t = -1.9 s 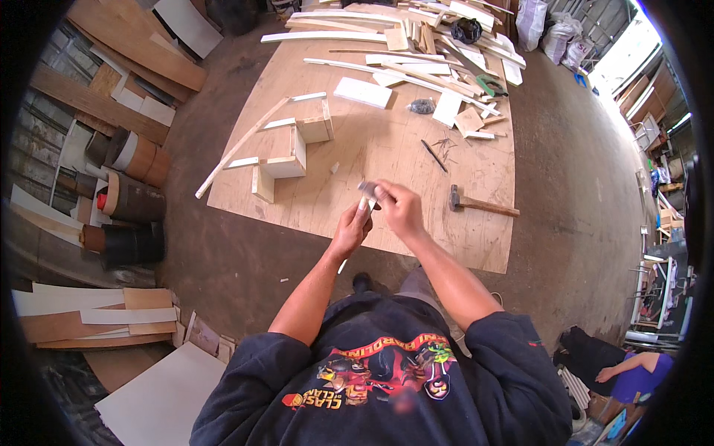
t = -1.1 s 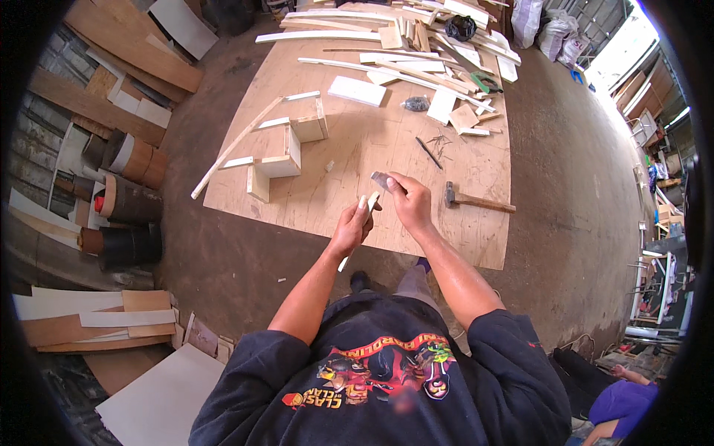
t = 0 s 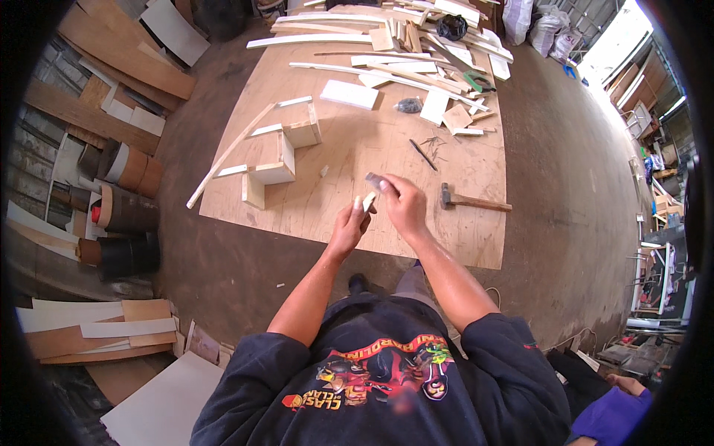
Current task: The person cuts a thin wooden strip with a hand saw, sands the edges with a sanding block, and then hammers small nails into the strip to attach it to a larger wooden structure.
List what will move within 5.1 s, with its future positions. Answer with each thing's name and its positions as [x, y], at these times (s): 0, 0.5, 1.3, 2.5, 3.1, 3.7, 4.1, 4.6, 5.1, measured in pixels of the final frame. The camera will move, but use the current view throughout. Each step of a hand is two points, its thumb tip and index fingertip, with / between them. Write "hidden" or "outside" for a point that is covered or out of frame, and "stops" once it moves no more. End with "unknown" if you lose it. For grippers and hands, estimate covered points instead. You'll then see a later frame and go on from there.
thin white wooden strip: [359, 223] [359, 232] [365, 245] [345, 217] [293, 202] [240, 212] stops
sanding block: [378, 183] [380, 181] [395, 179] [421, 182] [413, 181] stops
left hand: [358, 199]/[374, 212] [356, 193]/[372, 211] [371, 202]/[381, 222] [313, 183]/[328, 180] [255, 203]/[261, 201] [205, 218]/[213, 215] [204, 213]/[214, 209] stops
right hand: [384, 181]/[385, 175] [387, 180]/[382, 174] [395, 179]/[396, 167] [421, 185]/[427, 182] [325, 202]/[327, 193] [273, 208]/[274, 202] stops

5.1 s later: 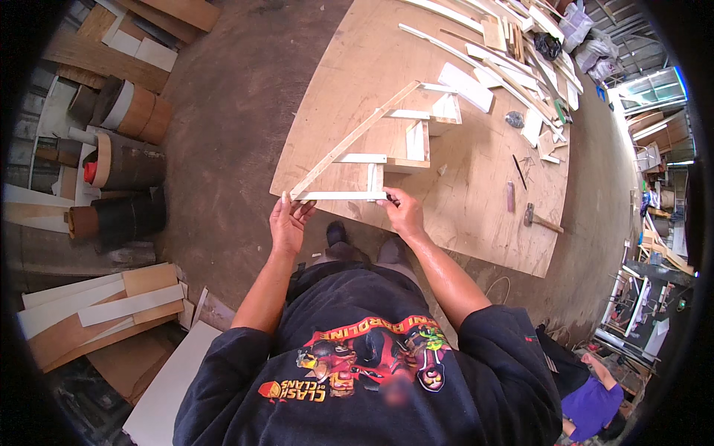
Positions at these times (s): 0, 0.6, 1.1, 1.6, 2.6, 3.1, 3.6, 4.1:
thin white wooden strip: [340, 196] [342, 196] [353, 198] [359, 202] [352, 203] stops
left hand: [284, 194]/[296, 192] [283, 195]/[299, 190] [293, 199]/[308, 190] [301, 202]/[314, 194] [299, 203]/[305, 193] [290, 201]/[303, 192] [294, 203]/[309, 196] [300, 203]/[302, 193]
right hand: [380, 201]/[384, 190] [383, 202]/[387, 192] [396, 203]/[397, 193] [402, 207]/[403, 196] [388, 207]/[395, 197] [387, 205]/[394, 197] [393, 208]/[399, 203] [391, 209]/[397, 208]

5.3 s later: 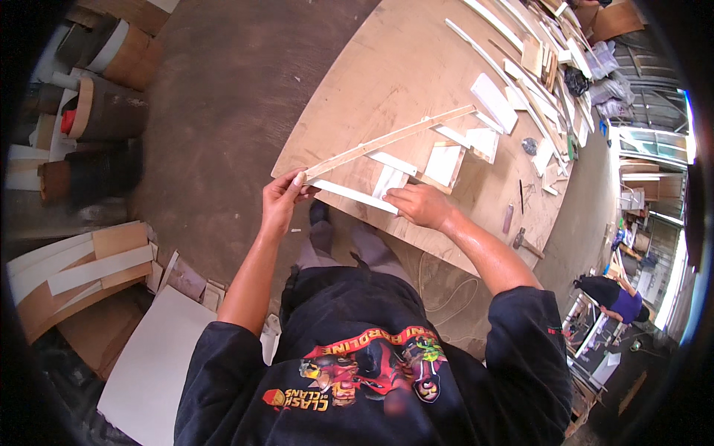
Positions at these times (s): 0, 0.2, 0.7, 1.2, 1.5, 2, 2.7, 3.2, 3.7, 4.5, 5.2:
thin white wooden strip: [353, 194] [352, 194] [353, 199] [357, 200] [358, 202] [361, 208] [364, 210] stops
left hand: [298, 176]/[305, 169] [297, 175]/[303, 168] [292, 181]/[302, 170] [295, 182]/[307, 175] [295, 185]/[306, 176] [297, 194]/[313, 188] [303, 195]/[318, 190] [297, 192]/[317, 190] [297, 189]/[318, 189] [300, 187]/[317, 182] [301, 187]/[320, 181]
right hand: [397, 214]/[386, 199] [397, 215]/[386, 198] [398, 218]/[387, 198] [402, 216]/[387, 197] [405, 216]/[388, 199] [409, 220]/[391, 204] [415, 221]/[396, 205] [412, 220]/[394, 204] [411, 219]/[394, 203] [407, 222]/[399, 204] [408, 221]/[400, 203]

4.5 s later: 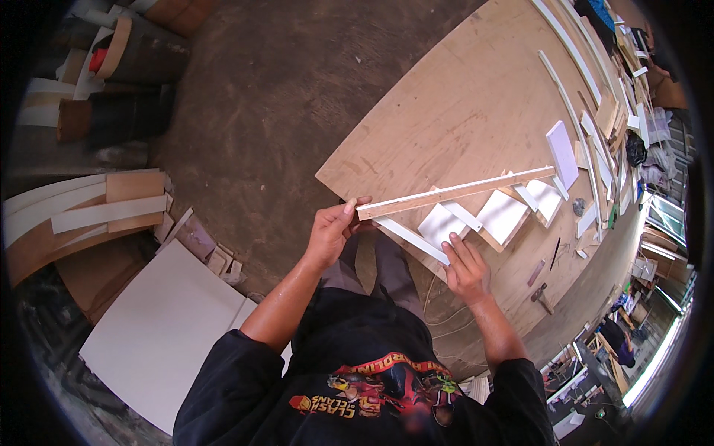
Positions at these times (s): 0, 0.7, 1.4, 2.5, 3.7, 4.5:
thin white wooden strip: [413, 240] [414, 238] [415, 239] [403, 221] [399, 202] [420, 280]
left hand: [349, 204]/[368, 200] [349, 204]/[371, 199] [352, 204]/[372, 201] [346, 184]/[354, 181] [341, 164]/[349, 165] [410, 284]/[414, 269]
right hand: [448, 263]/[446, 244] [449, 261]/[448, 243] [449, 261]/[447, 243] [429, 251]/[443, 239] [431, 240]/[439, 223] [444, 291]/[437, 293]

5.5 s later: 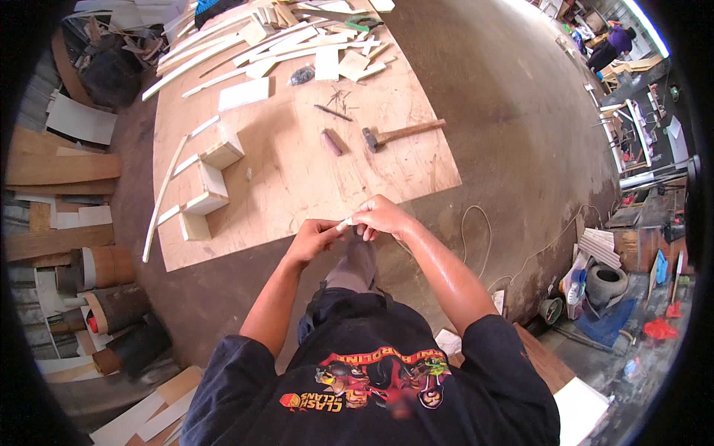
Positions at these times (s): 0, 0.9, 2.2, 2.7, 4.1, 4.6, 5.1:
thin white wooden strip: [344, 225] [381, 121] [401, 100] stops
hand saw with green handle: [337, 17] [337, 17] [346, 18] [343, 21] [426, 89] [425, 88] [436, 87]
left hand: [345, 224]/[348, 228] [384, 105]/[393, 111] [403, 92]/[408, 98] [398, 89]/[403, 95] [421, 100]/[416, 101] [417, 101]/[414, 96] [415, 102]/[414, 96]
right hand: [354, 217]/[357, 226] [400, 100]/[395, 92] [373, 37]/[371, 32] [368, 31]/[366, 29] [424, 98]/[426, 105] [422, 96]/[424, 103] [438, 109]/[440, 115]

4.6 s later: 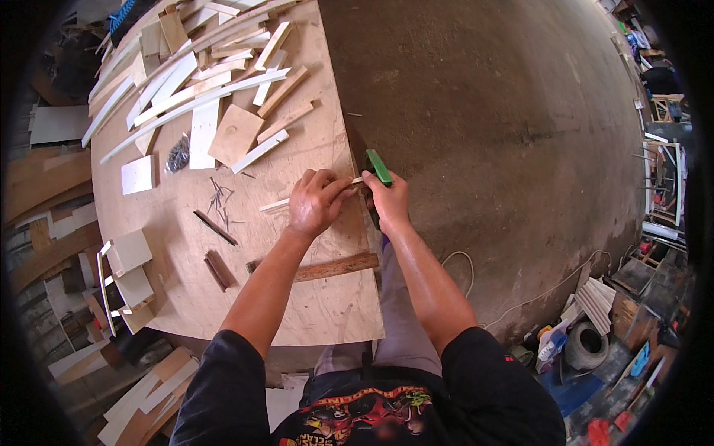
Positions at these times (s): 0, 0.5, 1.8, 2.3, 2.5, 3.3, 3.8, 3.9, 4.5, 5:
hand saw with green handle: [373, 159] [384, 169] [371, 240] [363, 252] [362, 250] [366, 255] [374, 252] stops
left hand: [349, 192]/[346, 181] [346, 192]/[345, 182] [344, 144]/[321, 124] stops
right hand: [366, 171]/[369, 184] [387, 207]/[391, 212] [391, 295]/[397, 293] [391, 304]/[395, 301] [388, 304]/[394, 301] [379, 313]/[387, 313] [369, 316]/[376, 315] [370, 315]/[379, 315] [374, 318]/[384, 316] [373, 327]/[381, 325]

